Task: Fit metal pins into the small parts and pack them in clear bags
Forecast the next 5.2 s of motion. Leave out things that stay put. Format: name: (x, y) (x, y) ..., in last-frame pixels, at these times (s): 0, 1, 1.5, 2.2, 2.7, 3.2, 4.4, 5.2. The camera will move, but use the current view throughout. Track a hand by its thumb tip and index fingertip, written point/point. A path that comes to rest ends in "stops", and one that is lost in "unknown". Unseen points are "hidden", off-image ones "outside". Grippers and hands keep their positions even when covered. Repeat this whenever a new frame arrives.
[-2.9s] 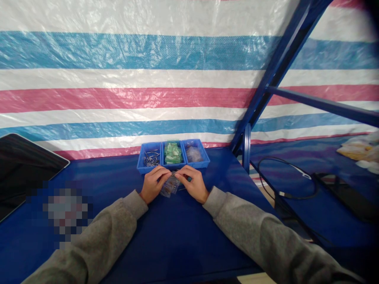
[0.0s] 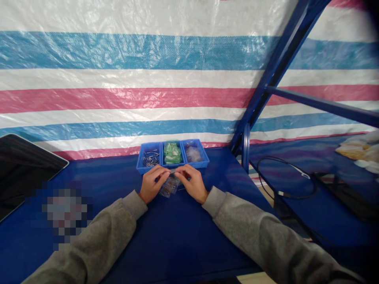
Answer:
metal pin: hidden hidden (182, 189) (182, 189) (182, 189) (182, 189) (182, 188) (178, 171)
right hand: (177, 174)/(175, 173) (177, 175)/(175, 177) (178, 173)/(177, 173) (177, 175)/(176, 176) (176, 176)/(175, 177) (181, 169)/(180, 172) (187, 187)/(183, 186) (183, 177)/(181, 177)

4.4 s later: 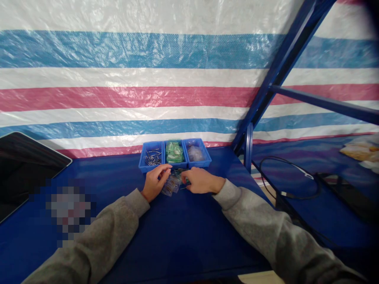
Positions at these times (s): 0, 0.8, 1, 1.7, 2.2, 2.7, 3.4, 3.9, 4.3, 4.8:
metal pin: (184, 187) (180, 170) (177, 169) (176, 171) stops
right hand: (189, 186)/(185, 185) (186, 176)/(183, 176) (180, 171)/(178, 172) (180, 171)/(179, 170) (180, 171)/(178, 171) (182, 169)/(180, 171) (181, 171)/(179, 171) (180, 172)/(178, 175) (182, 171)/(180, 175) (179, 174)/(176, 172)

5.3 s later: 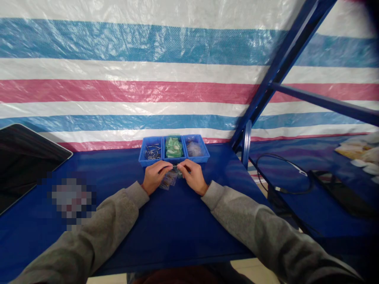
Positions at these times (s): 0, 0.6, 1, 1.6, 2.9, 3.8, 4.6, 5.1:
right hand: (179, 166)/(178, 171) (178, 168)/(177, 174) (177, 168)/(177, 174) (176, 169)/(179, 177) (177, 170)/(174, 172) (177, 169)/(180, 179) (181, 165)/(183, 177) (182, 165)/(183, 176)

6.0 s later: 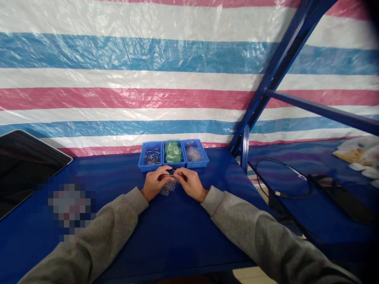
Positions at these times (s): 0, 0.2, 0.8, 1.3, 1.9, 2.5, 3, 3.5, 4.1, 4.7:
tiny clear plastic bag: (173, 174) (175, 172) (174, 173) (173, 172) (173, 172) (172, 171) (154, 158) (159, 160) (163, 164) (168, 165)
clear zip bag: (169, 185) (169, 185) (169, 185) (169, 185) (169, 185) (169, 185) (169, 185) (169, 185) (169, 182) (174, 178)
left hand: (173, 178)/(172, 169) (171, 175)/(173, 172) (170, 174)/(170, 174) (170, 174)/(171, 173) (170, 174)/(170, 177) (168, 173)/(170, 170) (153, 159)/(153, 156) (158, 162)/(160, 158) (162, 166)/(165, 164) (166, 168)/(169, 164)
right hand: (176, 175)/(174, 177) (179, 171)/(177, 174) (177, 174)/(175, 178) (176, 174)/(176, 178) (178, 174)/(177, 176) (177, 173)/(177, 179) (177, 174)/(178, 180) (176, 175)/(176, 180) (166, 197)/(166, 189) (182, 169)/(178, 171)

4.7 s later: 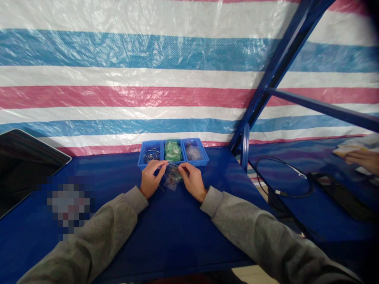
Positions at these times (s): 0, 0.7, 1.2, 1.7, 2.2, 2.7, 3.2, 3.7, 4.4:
left hand: (166, 167)/(169, 163) (172, 173)/(172, 171) (171, 172)/(171, 172) (171, 173)/(172, 174) (170, 173)/(171, 173) (170, 173)/(171, 173) (171, 174)/(171, 176) (172, 174)/(173, 173) (169, 170)/(170, 173)
right hand: (181, 168)/(178, 170) (179, 170)/(177, 170) (176, 173)/(175, 175) (177, 172)/(175, 172) (175, 174)/(174, 176) (176, 173)/(174, 172) (175, 175)/(173, 175) (177, 173)/(175, 173) (175, 175)/(173, 174)

